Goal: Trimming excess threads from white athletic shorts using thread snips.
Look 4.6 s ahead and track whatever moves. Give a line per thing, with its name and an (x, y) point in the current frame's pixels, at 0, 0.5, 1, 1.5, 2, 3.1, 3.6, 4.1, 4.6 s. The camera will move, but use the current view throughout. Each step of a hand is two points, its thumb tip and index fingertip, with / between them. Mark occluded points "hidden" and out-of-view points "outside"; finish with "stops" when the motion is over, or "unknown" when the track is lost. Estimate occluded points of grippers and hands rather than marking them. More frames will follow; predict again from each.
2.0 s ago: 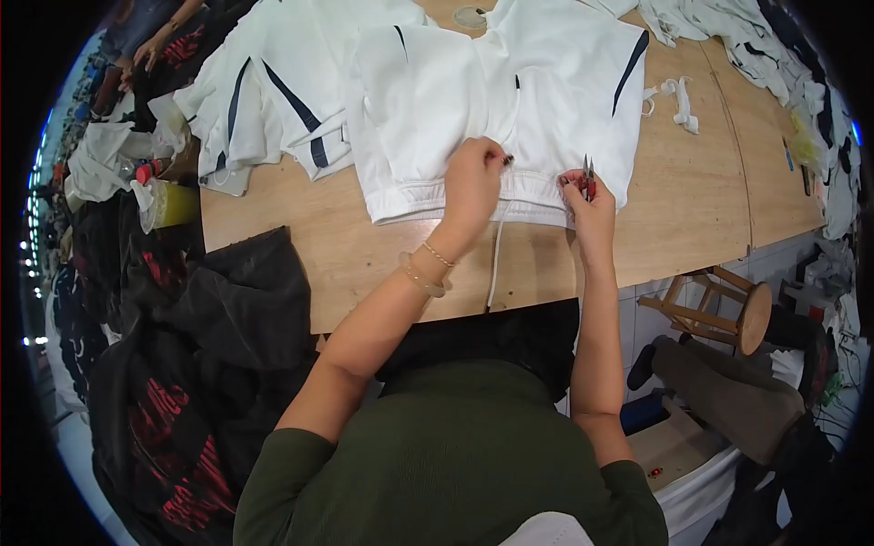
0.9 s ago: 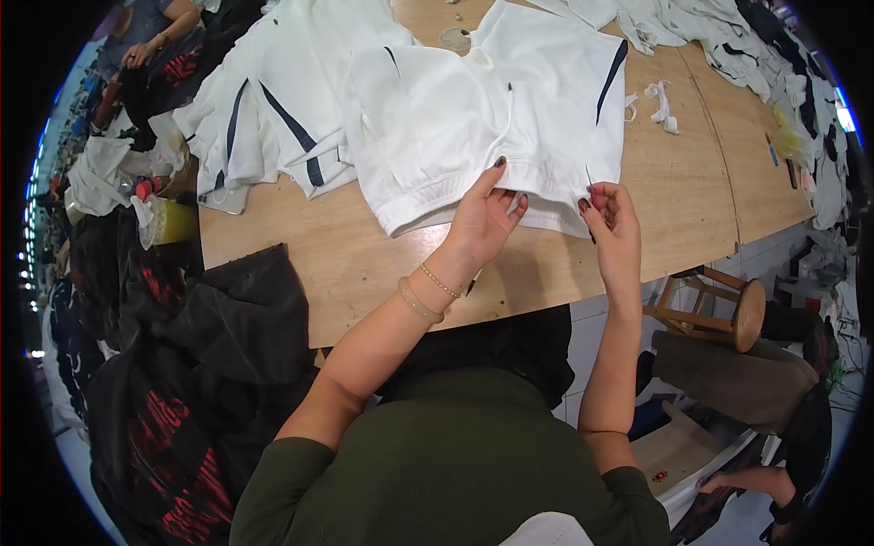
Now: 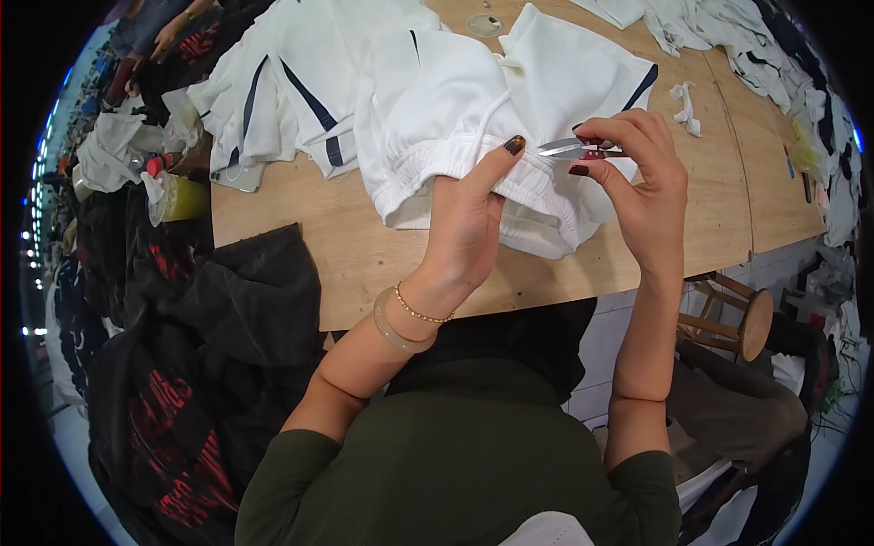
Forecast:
white shorts with navy stripes: (498, 120) (499, 120) (502, 117) (506, 128) (506, 138) stops
red-handled thread snips: (582, 149) (583, 149) (580, 147) (661, 143) (692, 226) (631, 241) (600, 231) (645, 227) (675, 255)
left hand: (509, 145)/(510, 123) (512, 144)/(517, 128) (512, 142)/(513, 128) (455, 149)/(475, 140) (431, 312)/(455, 300) (563, 205)/(558, 205) (570, 198)/(562, 200) (570, 209)/(572, 204) (532, 213)/(538, 212)
right hand: (580, 159)/(585, 135) (581, 160)/(586, 138) (578, 156)/(586, 136) (641, 149)/(653, 127) (680, 205)/(675, 209) (632, 242)/(625, 245) (592, 234)/(608, 230) (629, 227)/(639, 223) (667, 240)/(659, 234)

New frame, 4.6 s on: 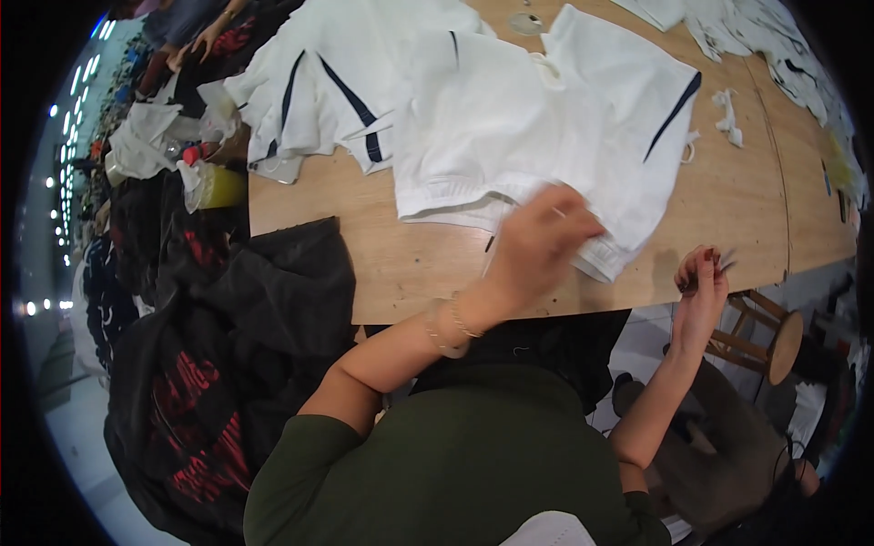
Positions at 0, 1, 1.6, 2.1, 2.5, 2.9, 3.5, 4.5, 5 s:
white shorts with navy stripes: (544, 143) (645, 158) (642, 157) (536, 169) (549, 175) (544, 170) (540, 170) (540, 167) (548, 171)
red-handled thread snips: (710, 269) (788, 258) (829, 286) (733, 194) (725, 205) (706, 204) (687, 216) (639, 220) (682, 216)
left hand: (567, 219)/(574, 218) (494, 172)/(492, 161) (315, 143)/(310, 115) (312, 151)/(317, 157) (426, 146)/(422, 125) (641, 204)/(649, 181) (615, 170)/(614, 169) (620, 172)/(622, 171) (544, 121)/(552, 117)
right hand: (703, 252)/(696, 246) (767, 232)/(791, 202) (808, 239)/(837, 214) (700, 187)/(715, 150) (687, 193)/(703, 150) (665, 195)/(678, 152) (685, 221)/(697, 225) (632, 221)/(648, 236) (671, 218)/(678, 222)

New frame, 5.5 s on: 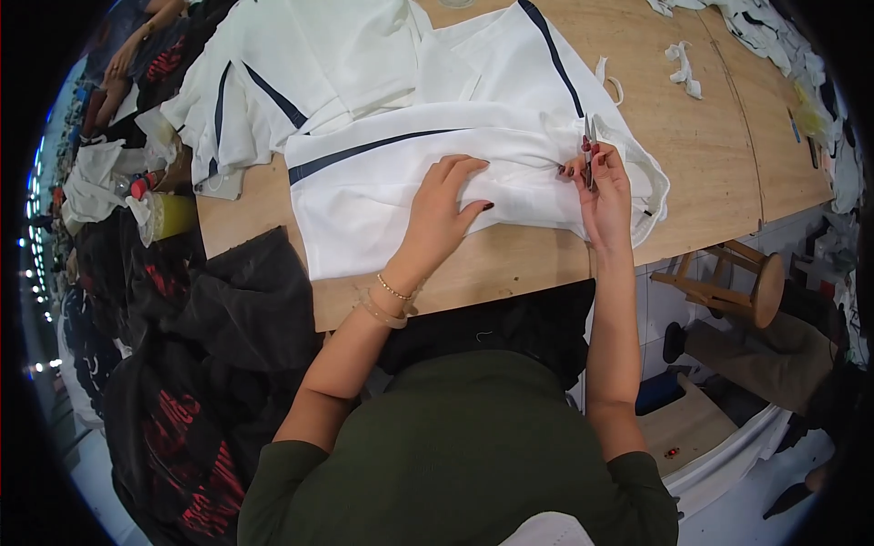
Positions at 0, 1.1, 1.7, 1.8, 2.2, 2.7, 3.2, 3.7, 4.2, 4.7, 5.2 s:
white shorts with navy stripes: (478, 153) (476, 151) (474, 150) (474, 150) (477, 148) (477, 153) (474, 153) (454, 160) (475, 133) (523, 137) (528, 143)
red-handled thread snips: (589, 150) (537, 180) (528, 181) (529, 183) (538, 179) (553, 178) (551, 185) (676, 193) (434, 154) (731, 149) (729, 153)
left hand: (485, 197)/(482, 167) (493, 172)/(491, 172) (494, 170)/(492, 170) (493, 169)/(492, 169) (483, 172)/(481, 171) (489, 186)/(486, 182) (431, 165)/(440, 172) (275, 194)/(280, 188) (327, 142)/(333, 140) (390, 139)/(380, 125) (370, 99)/(390, 74)
right hand: (598, 154)/(589, 151) (545, 188)/(549, 174) (539, 189)/(543, 178) (536, 190)/(540, 180) (539, 187)/(542, 176) (548, 185)/(552, 169) (543, 191)/(548, 180) (663, 174)/(647, 188) (404, 174)/(395, 131) (696, 119)/(694, 133) (702, 124)/(699, 138)

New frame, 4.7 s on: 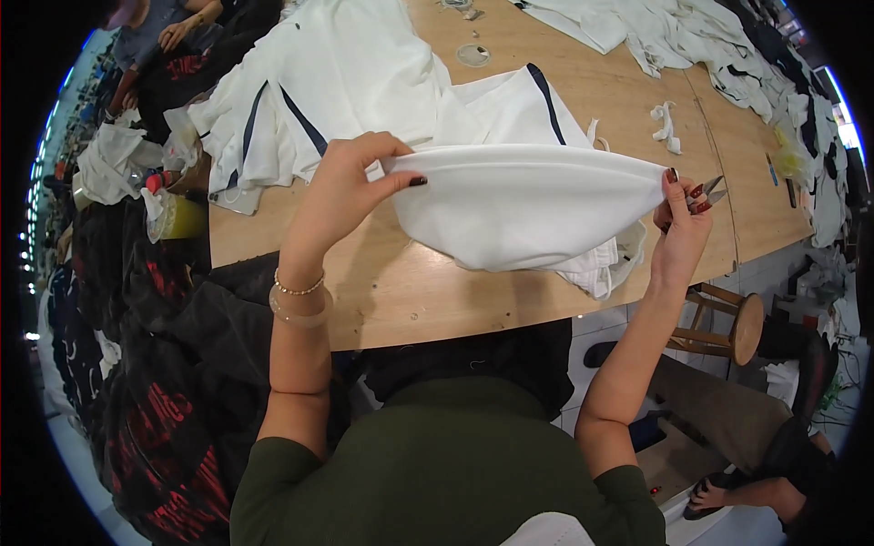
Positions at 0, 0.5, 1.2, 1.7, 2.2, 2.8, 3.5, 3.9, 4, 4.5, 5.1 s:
white shorts with navy stripes: (526, 188) (529, 194) (522, 198) (522, 196) (516, 189) (514, 179) (527, 157) stops
red-handled thread snips: (699, 197) (698, 201) (639, 278) (522, 287) (555, 240) (590, 216) (603, 217) (553, 230) stops
left hand: (416, 179)/(408, 166) (403, 142)/(422, 123) (439, 276)/(456, 255) (450, 247)/(458, 243) (459, 222)/(472, 225) (470, 211)/(485, 210) (478, 188)/(495, 175) (477, 189)/(490, 169) (476, 190)/(489, 168) (476, 191)/(492, 173) (478, 198)/(492, 177)
right hand: (669, 174)/(668, 186) (676, 178)/(673, 190) (631, 284)/(621, 270) (520, 284)/(513, 259) (535, 254)/(564, 228) (577, 231)/(595, 214) (611, 220)/(586, 209) (545, 236)/(536, 249) stops

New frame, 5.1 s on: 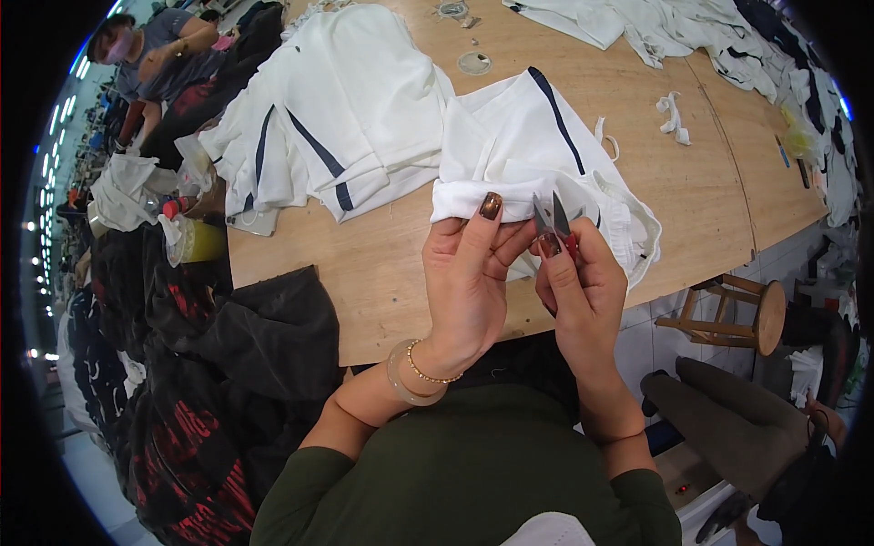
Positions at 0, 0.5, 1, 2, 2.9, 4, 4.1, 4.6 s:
red-handled thread snips: (557, 232) (553, 238) (558, 236) (560, 242) (554, 240) (559, 242) (555, 242) (579, 245)
left hand: (482, 211)/(495, 188) (484, 210)/(495, 187) (485, 209)/(496, 189) (489, 214)/(501, 189) (492, 214)/(502, 190) (496, 216)/(504, 194) (496, 219)/(506, 194) (505, 220)/(514, 197)
right hand: (551, 243)/(544, 256) (548, 249)/(542, 258) (551, 247)/(542, 253) (555, 251)/(545, 256) (549, 251)/(543, 257) (554, 252)/(544, 256) (553, 251)/(543, 257) (551, 226)/(554, 201)

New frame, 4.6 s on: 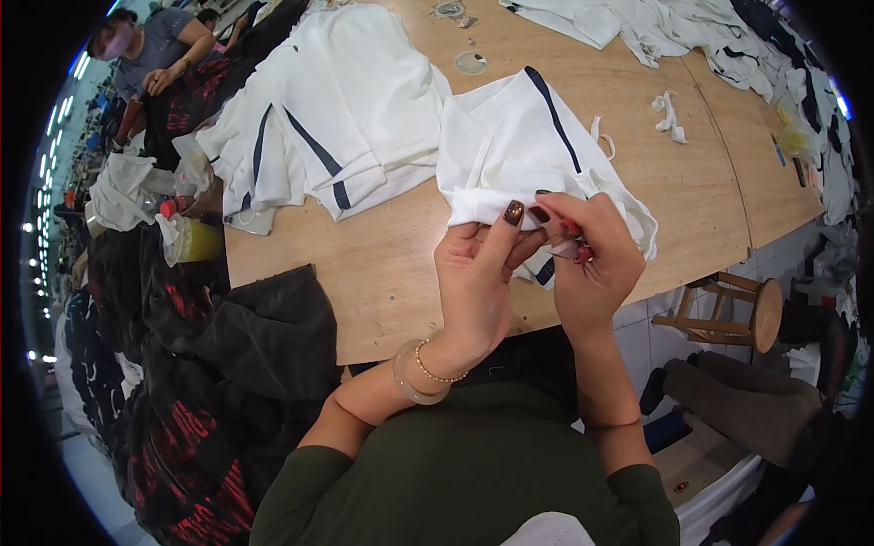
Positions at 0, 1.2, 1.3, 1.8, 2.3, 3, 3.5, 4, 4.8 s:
red-handled thread snips: (576, 242) (576, 218) (573, 218) (612, 210) (612, 240) (569, 243) (564, 245) (566, 241) (624, 212)
right hand: (548, 224)/(551, 198) (567, 232)/(594, 212) (566, 230)/(592, 212) (579, 189)/(577, 180) (606, 238)/(606, 224) (568, 258)/(571, 252) (567, 260)/(570, 256) (567, 255)/(571, 253) (621, 220)/(620, 197)

